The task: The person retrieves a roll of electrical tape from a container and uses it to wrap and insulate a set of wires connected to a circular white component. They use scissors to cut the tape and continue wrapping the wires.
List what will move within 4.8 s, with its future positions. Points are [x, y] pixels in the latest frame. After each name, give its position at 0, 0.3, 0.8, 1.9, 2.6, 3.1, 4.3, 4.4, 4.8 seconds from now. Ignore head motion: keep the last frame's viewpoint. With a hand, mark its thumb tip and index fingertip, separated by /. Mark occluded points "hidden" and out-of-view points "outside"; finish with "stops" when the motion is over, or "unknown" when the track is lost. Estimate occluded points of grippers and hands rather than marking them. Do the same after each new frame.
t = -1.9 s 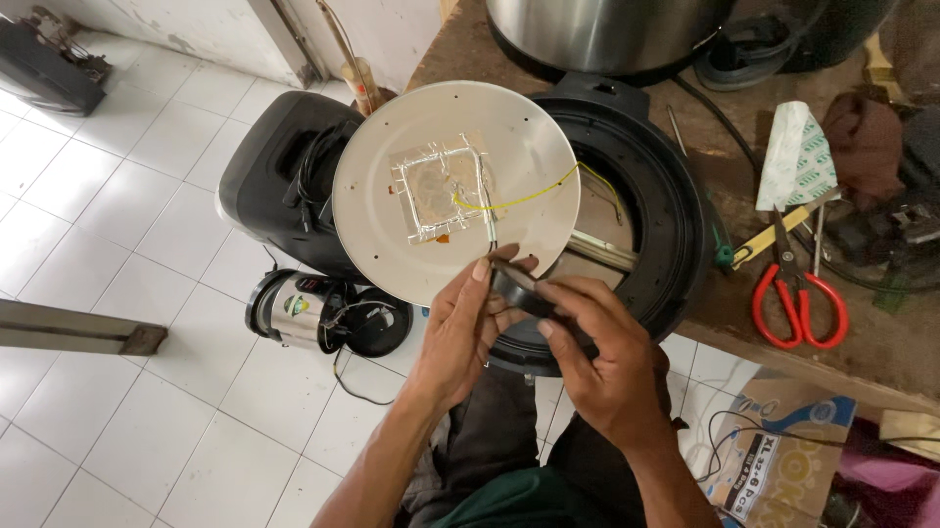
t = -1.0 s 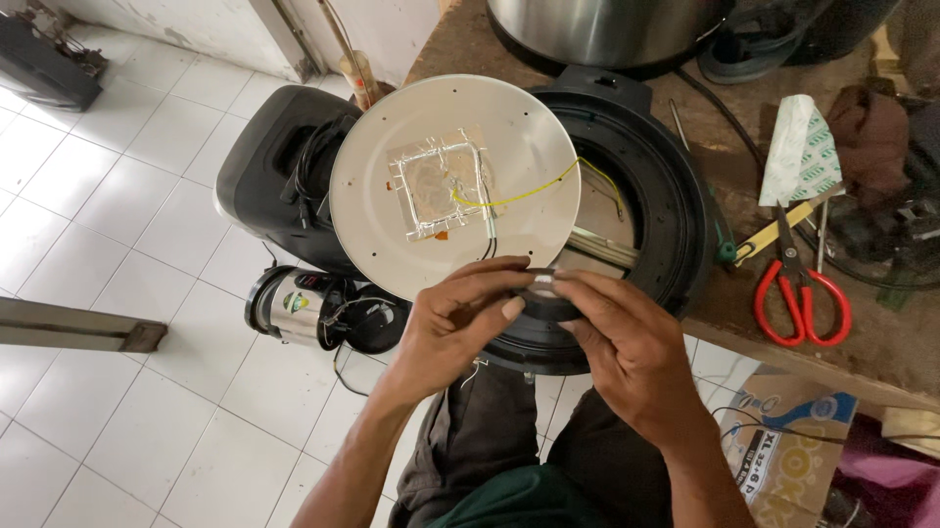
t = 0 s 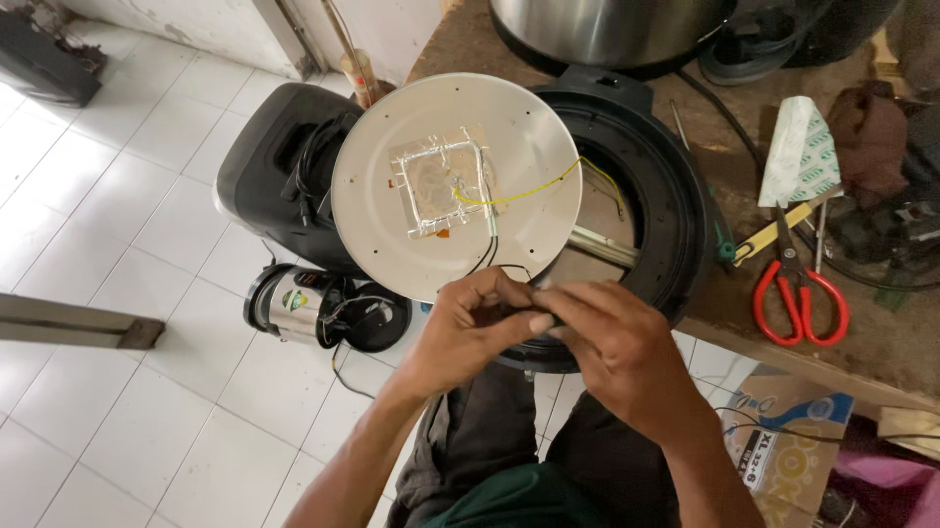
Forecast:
black electrical tape roll: [543, 311] [564, 286] [558, 275] [581, 300] [574, 314] [628, 279] [507, 318] [500, 317] [501, 312]
left hand: [543, 320]/[525, 315] [550, 325]/[555, 292] [550, 311]/[548, 287] [520, 321]/[524, 323] [522, 319]/[520, 313] [480, 263]/[491, 237] [490, 286]/[491, 287] [487, 281]/[488, 287] [482, 285]/[485, 284]
right hand: [553, 323]/[542, 292] [575, 306]/[586, 251] [630, 265]/[611, 275] [557, 340]/[574, 256] [556, 362]/[569, 279] [619, 290]/[611, 274] [506, 328]/[504, 321] [507, 324]/[504, 322] [505, 317]/[503, 327]

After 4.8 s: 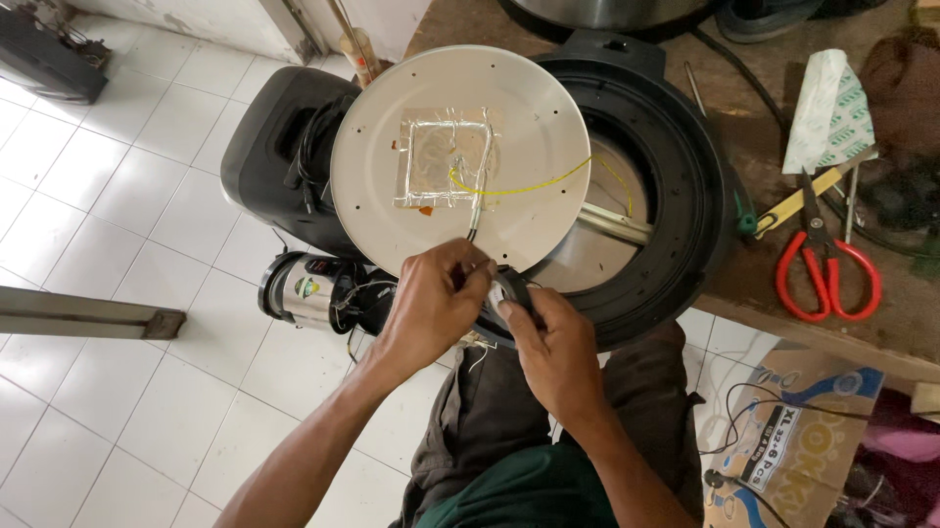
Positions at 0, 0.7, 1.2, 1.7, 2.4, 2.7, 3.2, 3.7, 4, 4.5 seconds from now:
black electrical tape roll: [508, 296] [510, 305] [511, 306] [508, 304] [525, 304] [541, 269] [518, 244] [504, 244] [516, 248] [520, 263]
thin black wires: [482, 263] [496, 266] [492, 261] [487, 266] [491, 268] [493, 268] [498, 267] [521, 268] [523, 276] hidden
left hand: [486, 270]/[490, 268] [491, 276]/[484, 273] [491, 269]/[486, 262] [490, 269]/[487, 271] [490, 275]/[497, 253] [494, 279]/[503, 257] [501, 277]/[509, 260] [504, 260]/[497, 263] [511, 262]/[507, 264] [515, 254]/[514, 251]
right hand: [512, 302]/[511, 312] [504, 313]/[511, 313] [520, 312]/[522, 324] [514, 308]/[515, 317] [512, 323]/[515, 310] [555, 292]/[545, 276] [542, 240]/[522, 251] [532, 257]/[529, 261] [516, 286]/[521, 278] [514, 288]/[516, 282]

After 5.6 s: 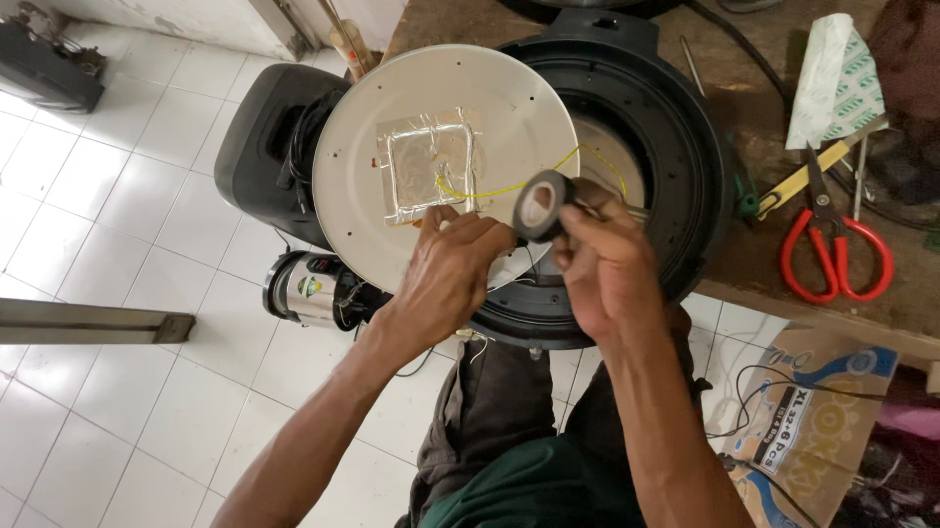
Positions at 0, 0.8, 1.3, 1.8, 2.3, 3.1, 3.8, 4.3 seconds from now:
black electrical tape roll: [542, 205] [513, 264] [516, 276] [531, 198] [515, 225] [522, 280] [540, 216] [533, 230]
left hand: [487, 251]/[504, 256] [502, 242]/[510, 236] [495, 239]/[496, 243] [493, 241]/[501, 246] [495, 244]/[502, 245] [487, 244]/[496, 243] [511, 248]/[510, 244] [520, 249]/[520, 255]
right hand: [563, 203]/[573, 192] [509, 282]/[515, 277] [517, 288]/[517, 283] [545, 215]/[540, 198] [540, 209]/[540, 233] [525, 284]/[525, 293] [551, 202]/[538, 214] [549, 197]/[540, 239]

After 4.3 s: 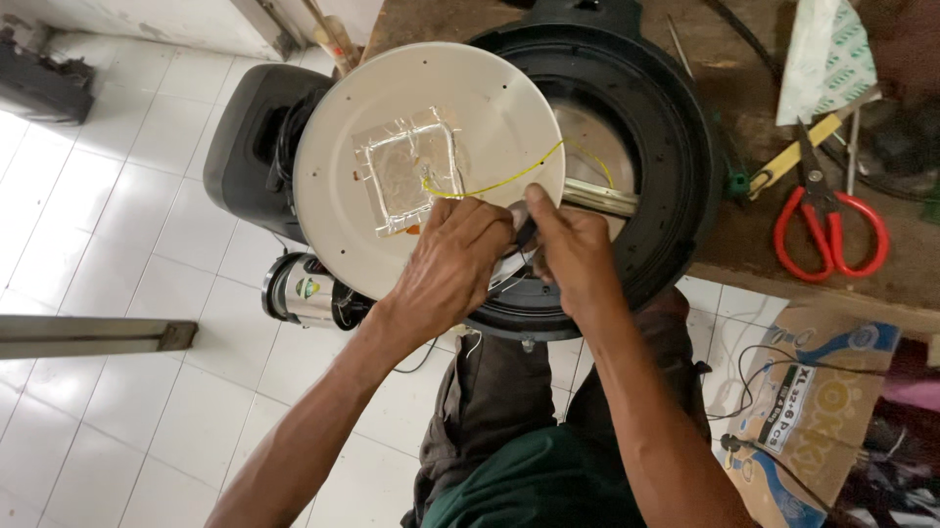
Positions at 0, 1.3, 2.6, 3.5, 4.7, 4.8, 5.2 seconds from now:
black electrical tape roll: [519, 226] [558, 258] [512, 242] [497, 244] [505, 243] [504, 267] [532, 280]
thin black wires: [517, 255] [512, 250] [519, 248] [504, 281] hidden hidden hidden
left hand: [504, 246]/[506, 252] [491, 246]/[503, 251] [516, 247]/[517, 241] [495, 262]/[497, 267] [492, 274]/[499, 271] [490, 265]/[496, 265] [491, 250]/[494, 252]
right hand: [534, 191]/[528, 234] [587, 224]/[567, 247] [531, 244]/[529, 242] [510, 280]/[513, 274] [489, 287]/[484, 286] [490, 281]/[485, 288] [535, 300]/[531, 281]

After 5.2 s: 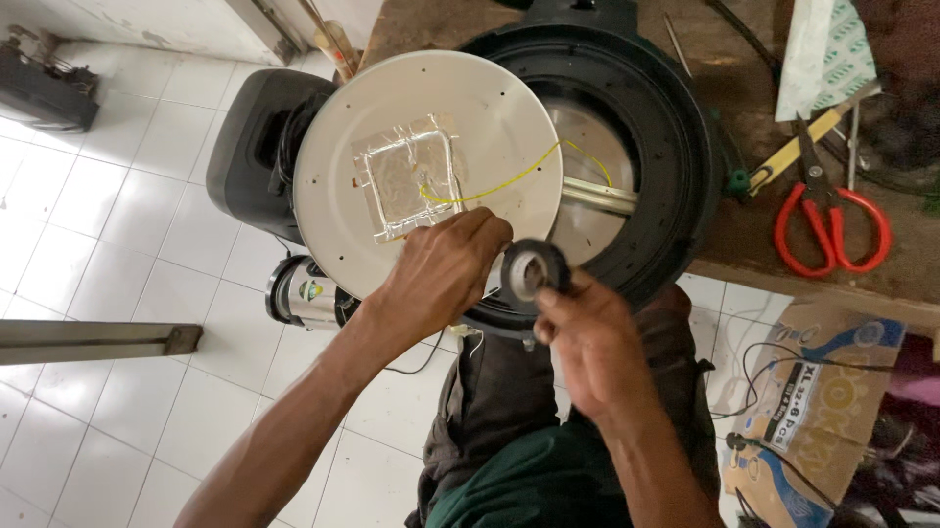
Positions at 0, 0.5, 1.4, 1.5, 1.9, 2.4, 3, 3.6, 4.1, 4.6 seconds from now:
black electrical tape roll: [533, 274] [508, 213] [514, 230] [511, 235] [517, 268] [519, 277] [546, 266] [530, 204] [504, 205] [507, 253]
left hand: [491, 245]/[495, 247] [492, 244]/[494, 255] [523, 255]/[518, 228] [519, 247]/[517, 238] [522, 244]/[522, 243] [494, 236]/[506, 237] [490, 243]/[500, 246] [502, 246]/[495, 260] [506, 244]/[503, 254] [507, 247]/[508, 235]
right hand: [536, 295]/[532, 275] [538, 179]/[521, 223] [534, 249]/[527, 243] [530, 251]/[525, 247] [516, 285]/[519, 265] [510, 291]/[518, 286] [542, 277]/[538, 266] [546, 232]/[541, 212] [531, 212]/[534, 194] [535, 241]/[527, 239]

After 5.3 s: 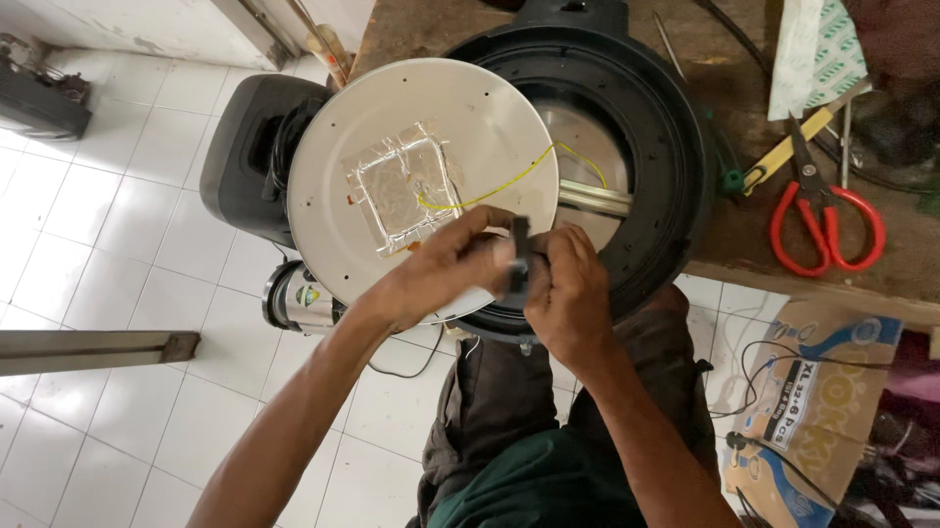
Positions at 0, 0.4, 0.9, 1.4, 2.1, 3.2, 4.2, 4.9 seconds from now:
black electrical tape roll: [517, 261] [532, 217] [493, 215] [509, 215] [492, 251] [522, 217] [504, 263] [509, 287]
thin black wires: [502, 241] [493, 236] [514, 251] [501, 246] [506, 250] [491, 243] [523, 251] [518, 249]
left hand: [517, 255]/[525, 227] [543, 242]/[504, 184] [519, 209]/[503, 185] [523, 242]/[524, 173] [499, 285]/[509, 221] [520, 263]/[502, 249] [504, 278]/[519, 251] [491, 250]/[497, 251]

